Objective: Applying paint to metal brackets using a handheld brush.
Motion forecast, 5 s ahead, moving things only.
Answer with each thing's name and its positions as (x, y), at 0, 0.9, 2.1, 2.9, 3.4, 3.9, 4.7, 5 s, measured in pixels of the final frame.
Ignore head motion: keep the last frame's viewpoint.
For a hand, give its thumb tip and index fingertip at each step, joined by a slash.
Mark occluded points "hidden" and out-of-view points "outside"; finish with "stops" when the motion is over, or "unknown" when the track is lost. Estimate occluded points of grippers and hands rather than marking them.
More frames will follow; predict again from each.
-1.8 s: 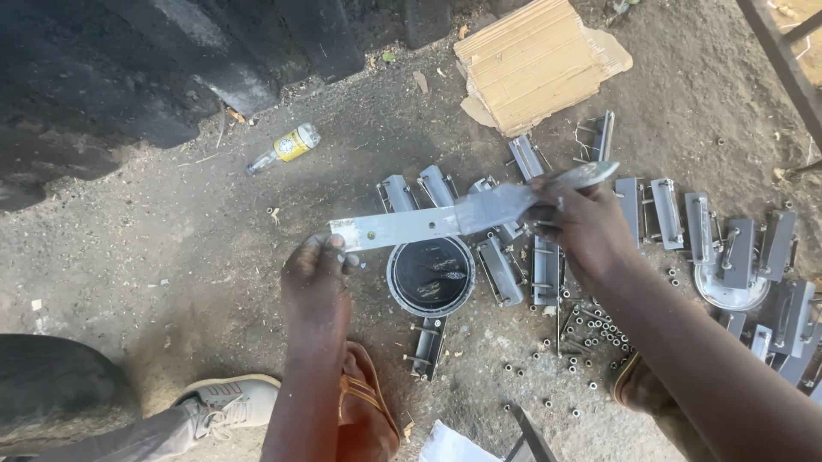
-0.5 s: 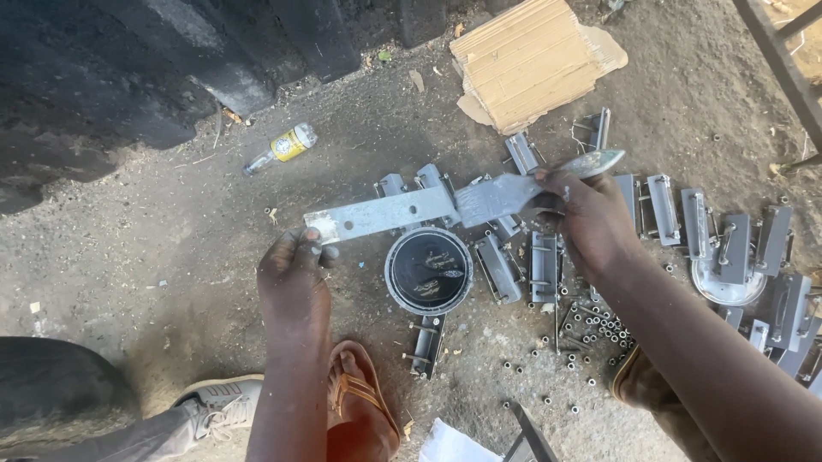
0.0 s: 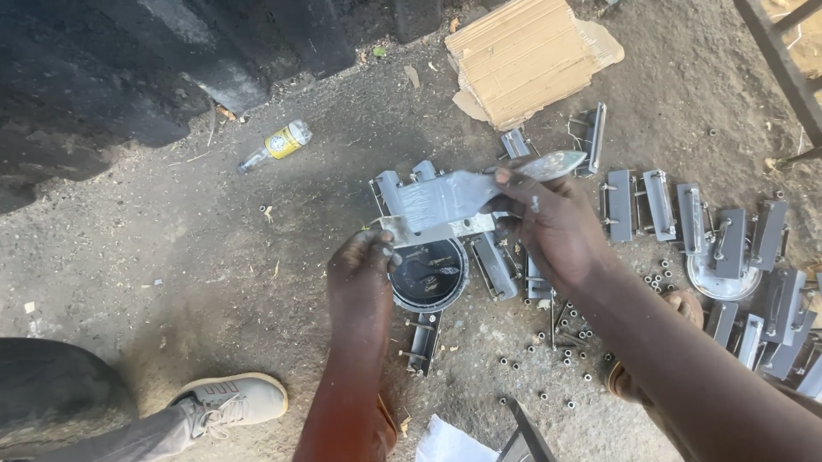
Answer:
grey metal angle bracket: (437, 231) (432, 232) (427, 216) (458, 235) (477, 258) (475, 254) (480, 247) (472, 239)
paint brush: (478, 189) (471, 196) (513, 185) (532, 200) (517, 170) (530, 190) (538, 184) (540, 182)
left hand: (389, 243)/(399, 240) (386, 238)/(398, 236) (378, 227)/(392, 225) (389, 249)/(406, 257) (423, 269)/(434, 271) (422, 256)/(436, 256) (423, 251)/(441, 241) (417, 237)/(428, 246)
right hand: (495, 177)/(495, 173) (480, 188)/(477, 186) (520, 179)/(518, 176) (545, 180)/(533, 194) (527, 153)/(525, 167) (535, 177)/(526, 188) (547, 165)/(545, 178) (548, 165)/(550, 175)

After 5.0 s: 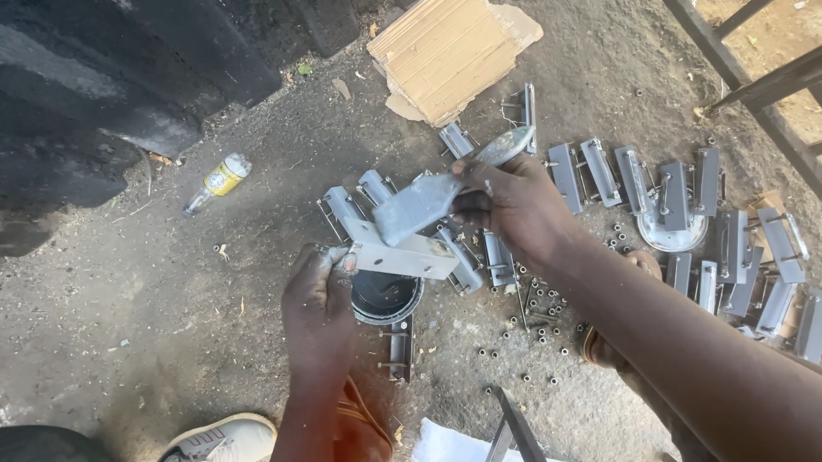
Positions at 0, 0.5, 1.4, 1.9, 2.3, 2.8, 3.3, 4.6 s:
grey metal angle bracket: (401, 253) (356, 241) (358, 236) (335, 241) (326, 253) (341, 252) (370, 253) (360, 250)
paint brush: (450, 187) (477, 192) (496, 187) (465, 174) (488, 192) (491, 187) (446, 208) (414, 212)
left hand: (345, 263)/(358, 269) (290, 261)/(299, 264) (287, 255)/(295, 252) (258, 255)/(258, 255) (245, 261)/(255, 258) (262, 259)/(269, 261) (302, 257)/(313, 252) (313, 269)/(328, 272)
right hand: (454, 170)/(458, 179) (476, 184)/(470, 195) (512, 171)/(490, 179) (489, 180)/(470, 174) (506, 175)/(499, 188) (508, 164)/(487, 181) (453, 197)/(453, 202) (422, 210)/(415, 201)

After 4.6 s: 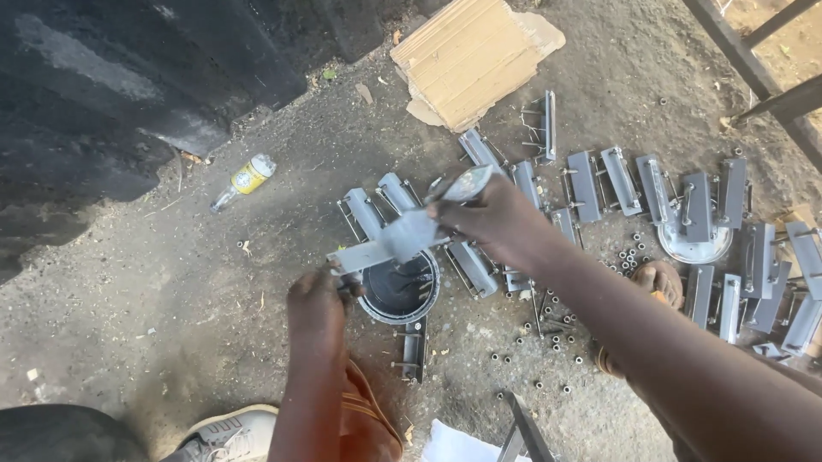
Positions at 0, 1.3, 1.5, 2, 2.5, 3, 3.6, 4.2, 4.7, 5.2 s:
grey metal angle bracket: (379, 252) (306, 211) (343, 222) (393, 229) (379, 221) (328, 242) (300, 236) (319, 243) (353, 242) (389, 238)
paint brush: (433, 216) (427, 213) (411, 237) (436, 200) (462, 177) (357, 290) (353, 281) (371, 273) (393, 262) (383, 302)
left hand: (334, 268)/(347, 271) (326, 289)/(318, 288) (340, 290)/(336, 294) (379, 292)/(374, 304) (329, 273)/(352, 271) (284, 279)/(304, 283) (255, 276)/(279, 277) (270, 276)/(291, 278) (300, 267)/(322, 277) (343, 252)/(365, 266)
right hand: (441, 214)/(434, 206) (452, 199)/(440, 185) (449, 200)/(439, 187) (447, 204)/(440, 191) (497, 161)/(493, 154) (482, 206)/(480, 203) (439, 259)/(447, 249) (434, 263)/(445, 255) (453, 257)/(458, 251) (522, 208)/(520, 212)

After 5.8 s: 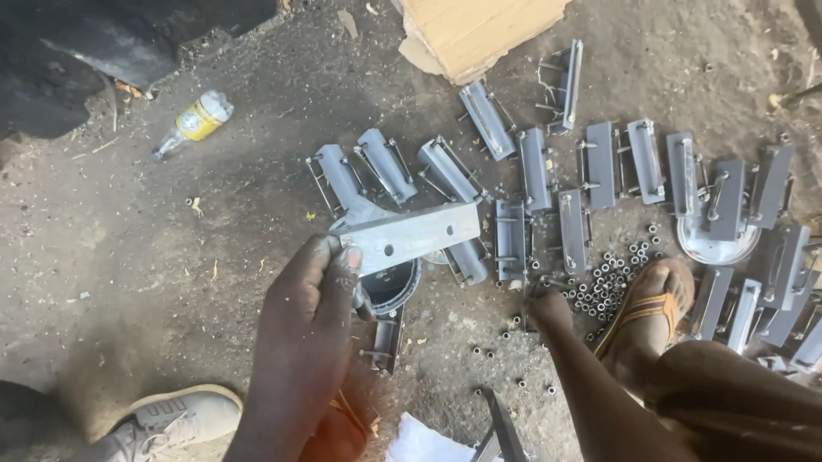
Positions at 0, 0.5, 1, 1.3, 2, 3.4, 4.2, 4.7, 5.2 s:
grey metal angle bracket: (406, 237) (367, 224) (359, 233) (367, 233) (358, 243) (387, 253) (380, 233) (372, 248) (367, 249)
steel U-bolt: (542, 285) (557, 202) (409, 244) (401, 240) (387, 256) (390, 269) (391, 245) (366, 268) (354, 287)
steel U-bolt: (525, 303) (525, 303) (525, 303) (525, 303) (525, 303) (525, 303) (525, 303) (529, 311) (538, 195)
left hand: (346, 256)/(364, 283) (307, 247)/(315, 220) (279, 215)/(295, 210) (281, 220)/(294, 204) (276, 221)/(291, 228) (310, 232)/(325, 225) (339, 257)/(338, 255) (307, 294)/(322, 296) (303, 244)/(324, 232)
right hand: (532, 293)/(527, 312) (554, 212)/(546, 219) (476, 223)/(458, 242) (447, 225)/(480, 259) (439, 239)/(469, 270) (428, 282)/(440, 261) (538, 305)/(548, 306) (529, 311)/(527, 319) (553, 192)/(548, 214)

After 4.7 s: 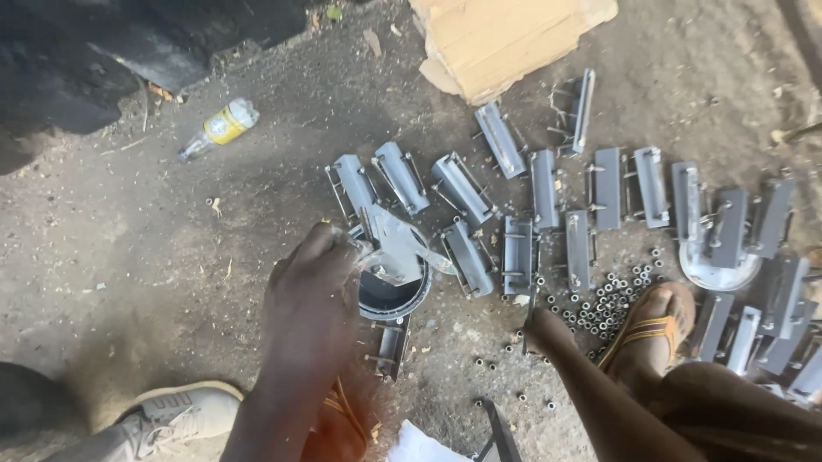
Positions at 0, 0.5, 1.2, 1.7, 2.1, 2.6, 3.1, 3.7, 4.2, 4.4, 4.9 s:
grey metal angle bracket: (389, 246) (386, 246) (401, 239) (399, 242) (399, 245) (403, 249) (402, 255) (397, 258) (403, 256) (413, 259) (414, 277)
steel U-bolt: (383, 264) (385, 267) (396, 262) (392, 267) (392, 269) (395, 271) (397, 278) (391, 277) (402, 276) (409, 277) (415, 282)
steel U-bolt: (529, 321) (552, 249) (551, 239) (423, 256) hidden hidden (390, 254) (356, 287) (375, 257) (383, 263) (376, 272)
left hand: (326, 286)/(340, 288) (329, 237)/(347, 228) (333, 217)/(352, 204) (332, 215)/(353, 206) (334, 216)/(353, 208) (343, 219)/(363, 215) (342, 219)/(366, 217) (340, 222)/(360, 217) (351, 229)/(363, 224) (362, 234)/(366, 228) (367, 239)/(373, 236)
right hand: (529, 321)/(527, 330) (561, 203)/(555, 224) (503, 190)/(492, 222) (484, 190)/(477, 219) (459, 216)/(468, 257) (448, 227)/(468, 276) (450, 237)/(457, 227) (428, 279)/(432, 236) (420, 308)/(427, 237) (422, 303)/(433, 235) (421, 305)/(434, 250)

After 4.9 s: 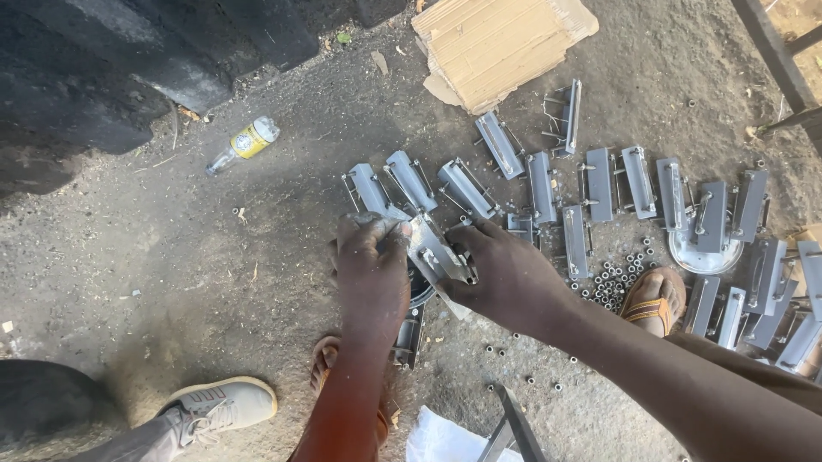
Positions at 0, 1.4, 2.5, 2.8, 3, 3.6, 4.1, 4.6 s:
grey metal angle bracket: (435, 263) (455, 265) (371, 217) (334, 213) (314, 213) (225, 225) (206, 237) (208, 241)
paint brush: hidden hidden (421, 240) (421, 240) (421, 240) (428, 235) (420, 228) (393, 267)
steel U-bolt: (437, 267) hidden (370, 220) (330, 216) (313, 218) (233, 232) (210, 242) (214, 246)
steel U-bolt: (434, 232) hidden (399, 211) (355, 198) (338, 192) (237, 193) (213, 203) (214, 209)
left hand: (395, 232)/(399, 231) (480, 311)/(467, 272) (384, 235)/(368, 233) (353, 224)/(341, 218) (339, 225)/(322, 214) (254, 230)/(237, 226) (223, 237)/(224, 231) (221, 248)/(229, 241)
right hand: (443, 284)/(451, 240) (473, 287)/(450, 262) (508, 194)/(515, 152) (496, 212)/(495, 168) (477, 233)/(476, 199) (452, 251)/(460, 246) (470, 237)/(470, 236) (409, 277)/(399, 260)

